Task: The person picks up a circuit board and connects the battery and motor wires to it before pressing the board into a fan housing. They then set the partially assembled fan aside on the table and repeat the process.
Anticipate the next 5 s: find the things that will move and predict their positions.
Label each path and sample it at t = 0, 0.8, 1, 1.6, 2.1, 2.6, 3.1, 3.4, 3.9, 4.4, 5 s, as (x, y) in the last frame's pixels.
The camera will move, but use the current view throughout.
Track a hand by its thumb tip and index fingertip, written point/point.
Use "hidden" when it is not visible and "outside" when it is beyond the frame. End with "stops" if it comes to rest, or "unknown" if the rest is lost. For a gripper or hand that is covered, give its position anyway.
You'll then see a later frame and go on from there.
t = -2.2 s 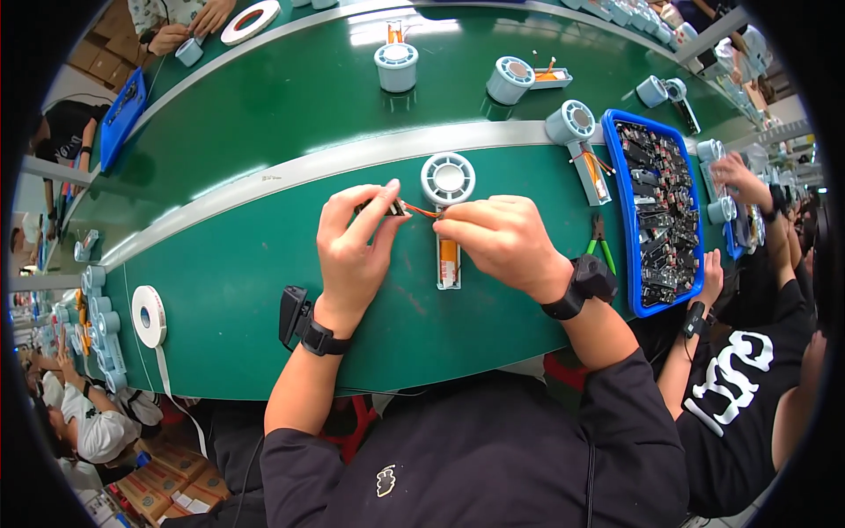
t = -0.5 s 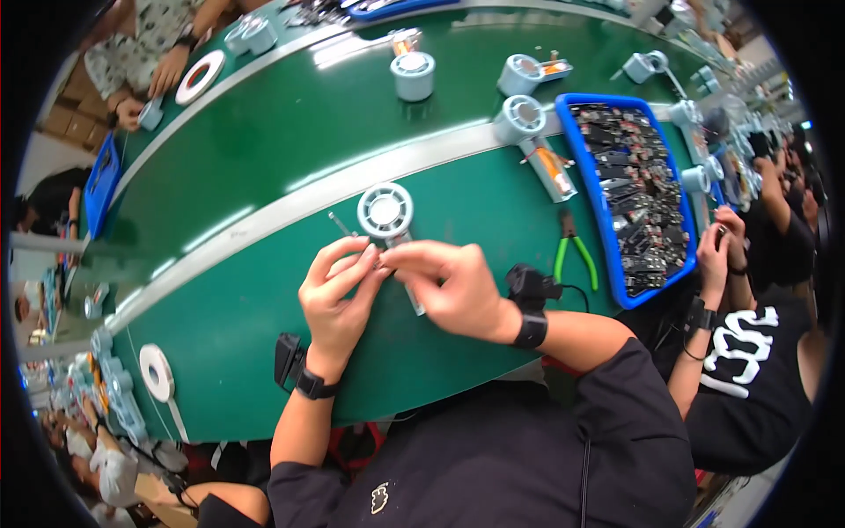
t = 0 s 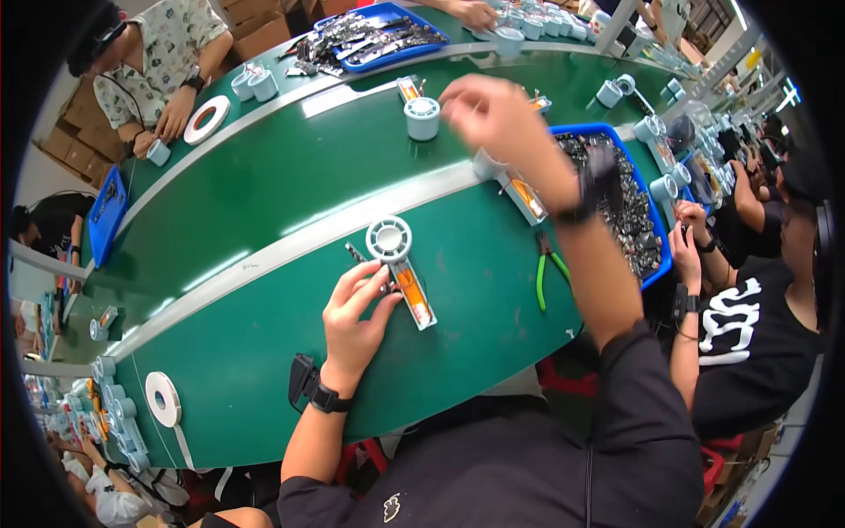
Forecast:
light blue fan housing: (400, 267) (400, 267) (400, 267) (400, 267) (400, 267) (400, 267) (404, 273) (419, 289) (423, 276) (418, 266) (405, 259)
black circuit board: (363, 260) (356, 272) (352, 274) (365, 273) (376, 271) (386, 290) (430, 270) (440, 262) (423, 249) (430, 253) (439, 261)
light blue fan housing: (420, 112) (449, 99) (389, 110) (322, 220) (253, 387) stops
light blue fan housing: (539, 104) (479, 81) (437, 114) (236, 344) stops
left hand: (393, 296)/(387, 271) (408, 288)/(404, 264) (408, 287)/(401, 264) (399, 308)/(392, 278) (387, 290)/(388, 262) (388, 292)/(385, 266) (405, 275)/(404, 254) (416, 272)/(415, 267) (411, 266)/(404, 263) (395, 269)/(399, 262) (401, 278)/(407, 267)
right hand: (451, 130)/(452, 113) (428, 113)/(459, 97) (376, 136)/(391, 107) (254, 480)/(221, 471) outside (379, 274)/(343, 292) (414, 291)/(422, 286) (446, 268)/(448, 257) (426, 255)/(413, 240) (429, 265)/(417, 249) (428, 271)/(423, 253)

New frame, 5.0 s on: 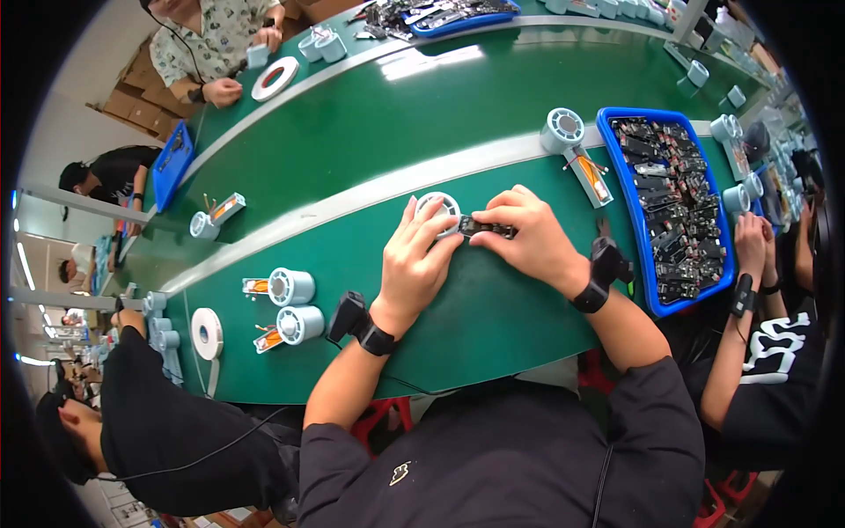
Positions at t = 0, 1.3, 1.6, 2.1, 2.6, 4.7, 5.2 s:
light blue fan housing: (456, 222) (406, 110) stops
black circuit board: (488, 228) (431, 98) stops
light blue fan housing: (214, 218) (243, 199) (394, 186) (464, 211) stops
black circuit board: hidden hidden (646, 151) (628, 99) (410, 227) (441, 239) (433, 238)
left hand: (453, 241)/(460, 231) (251, 198)/(248, 180) (408, 229)/(431, 220) (431, 216)/(446, 192) (413, 208)/(404, 190) (443, 243)/(441, 232) (451, 248)/(451, 233)
right hand: (481, 238)/(478, 218) (693, 179)/(689, 170) (653, 153)/(650, 140) (620, 121)/(613, 108) (503, 209)/(506, 198) (457, 231)/(459, 231) (458, 230)/(478, 219)

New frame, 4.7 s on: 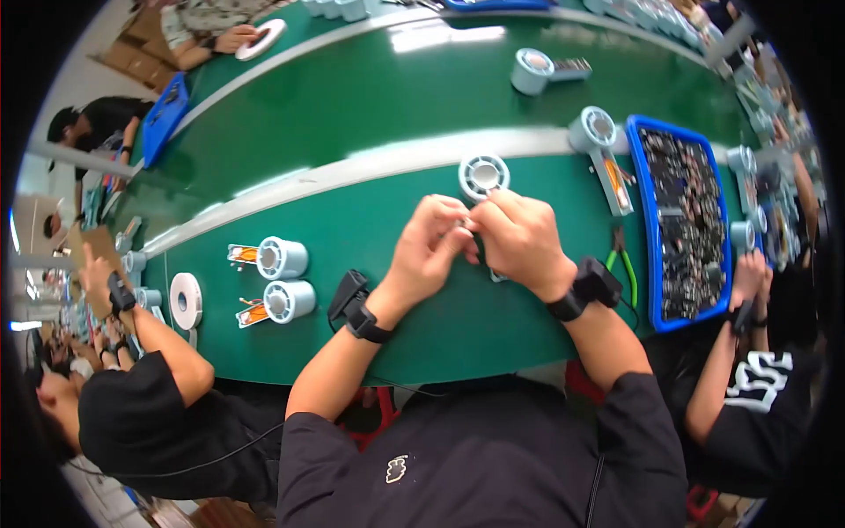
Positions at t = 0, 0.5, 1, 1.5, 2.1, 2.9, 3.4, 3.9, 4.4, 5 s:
black circuit board: (462, 224) (453, 222) (445, 220) (450, 210) (469, 221) (455, 218) (446, 207) (470, 222) (476, 249) (472, 239)
left hand: (464, 229)/(464, 217) (473, 236)/(474, 220) (467, 223)/(455, 196) (465, 221)/(460, 192) (474, 231)/(477, 204) (480, 230)/(479, 210) (455, 219)/(450, 191) (481, 235)/(483, 209) (491, 226)/(492, 211) (491, 233)/(489, 215)
right hand: (481, 219)/(483, 219) (483, 218)/(505, 210) (517, 205)/(518, 202) (486, 203)/(472, 193) (489, 219)/(480, 212) (483, 231)/(477, 217) (492, 226)/(487, 220) (490, 221)/(489, 212) (498, 216)/(501, 214) (504, 215)/(504, 211)

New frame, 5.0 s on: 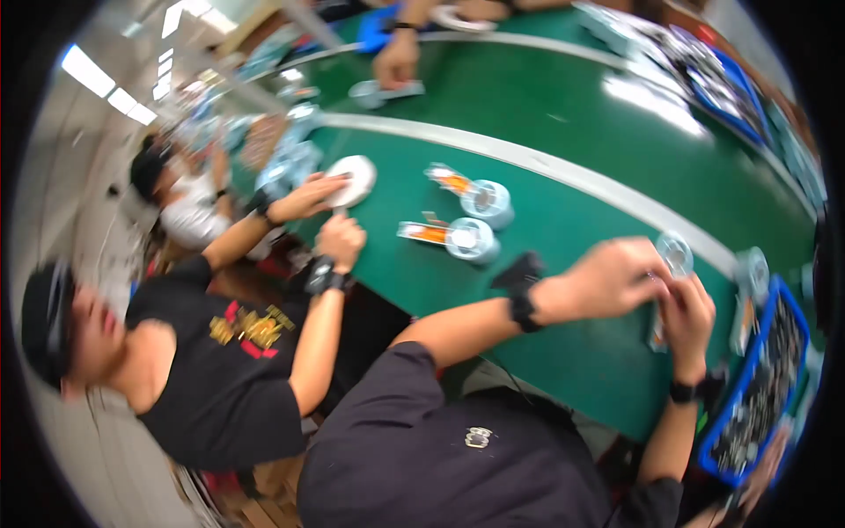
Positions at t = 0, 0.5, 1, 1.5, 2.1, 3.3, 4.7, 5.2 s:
light blue fan housing: (669, 271) (669, 271) (669, 271) (671, 284) (669, 283) (679, 295) (686, 288) (683, 288)
black circuit board: (651, 294) (654, 294) (703, 300) (673, 339) hidden (729, 318) (711, 312) (692, 309)
left hand: (661, 295)/(667, 280) outside (642, 419)/(663, 422) (658, 318)/(681, 303) (662, 305)/(671, 295) (661, 285)/(661, 280) (650, 292)/(656, 287) (658, 296)/(662, 290)
right hand: (665, 287)/(668, 285) (667, 281)/(671, 272) (671, 283)/(671, 270) (689, 300)/(693, 292) (675, 330)/(685, 329) (679, 297)/(677, 300) (668, 308)/(678, 287) (676, 312)/(676, 293)

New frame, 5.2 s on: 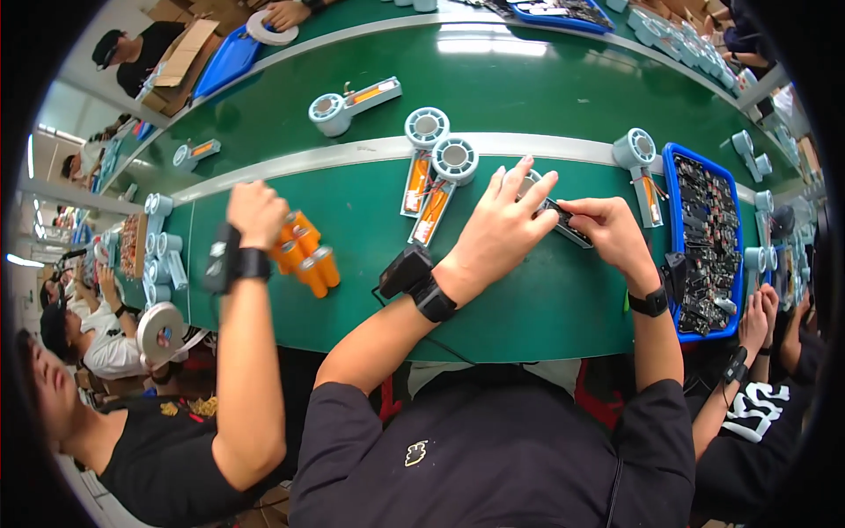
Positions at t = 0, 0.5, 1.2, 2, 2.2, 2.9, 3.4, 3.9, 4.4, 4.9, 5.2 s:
light blue fan housing: (548, 207) (541, 131) (675, 126) stops
black circuit board: (568, 223) (567, 156) (647, 139) stops
light blue fan housing: (349, 107) (349, 107) (553, 271) (538, 239) stops
black circuit board: hidden hidden hidden hidden hidden (508, 217) (527, 277) (503, 231) (503, 230) (527, 230) (508, 240)
left hand: (538, 222)/(539, 215) (450, 130)/(444, 124) (498, 229)/(533, 232) (478, 213)/(518, 208) (482, 219)/(511, 214) (515, 225)/(502, 213) (531, 280)/(537, 263) (510, 234)/(508, 225) (517, 239)/(513, 232) stops
right hand: (566, 226)/(558, 209) (547, 147)/(555, 139) (674, 145)/(670, 134) (697, 158)/(690, 146) (713, 173)/(711, 159) (551, 267)/(554, 232) (557, 288)/(546, 258) (564, 281)/(561, 259) (528, 257)/(527, 239) (537, 251)/(537, 244) (537, 244)/(537, 235)

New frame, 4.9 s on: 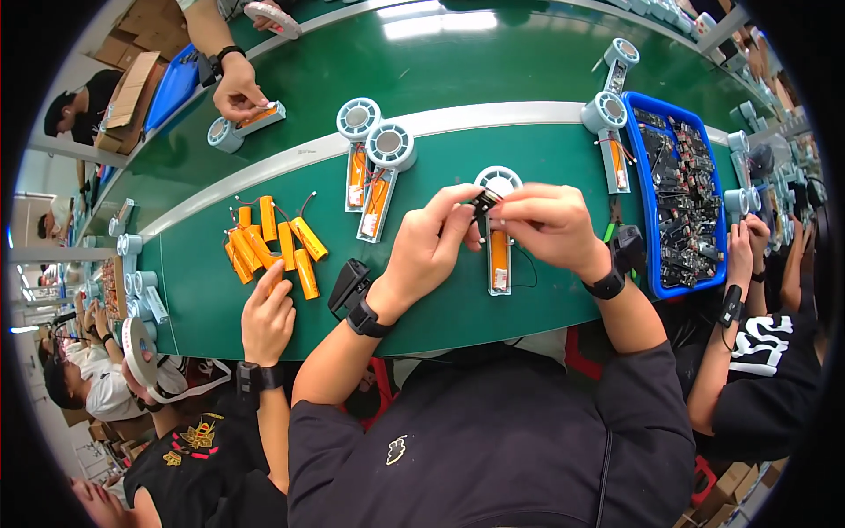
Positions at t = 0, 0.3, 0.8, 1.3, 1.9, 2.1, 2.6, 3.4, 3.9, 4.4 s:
black circuit board: (482, 203) (463, 218) (471, 187) (477, 187) (486, 188) (483, 192) (481, 198) (458, 193) (443, 189) (471, 192)
left hand: (477, 219)/(475, 208) (478, 220)/(474, 205) (478, 201)/(473, 163) (463, 180)/(467, 172) (493, 197)/(479, 175) (498, 209)/(481, 180) (501, 220)/(483, 198) (482, 196)/(464, 177) (464, 198)/(446, 178) (484, 209)/(466, 186)
right hand: (495, 224)/(493, 217) (495, 216)/(493, 207) (490, 189)/(483, 180) (483, 177)/(475, 171) (509, 186)/(503, 173) (504, 187)/(498, 177) (505, 191)/(505, 188) (514, 208)/(518, 202) (510, 217)/(500, 197) (523, 185)/(521, 181)

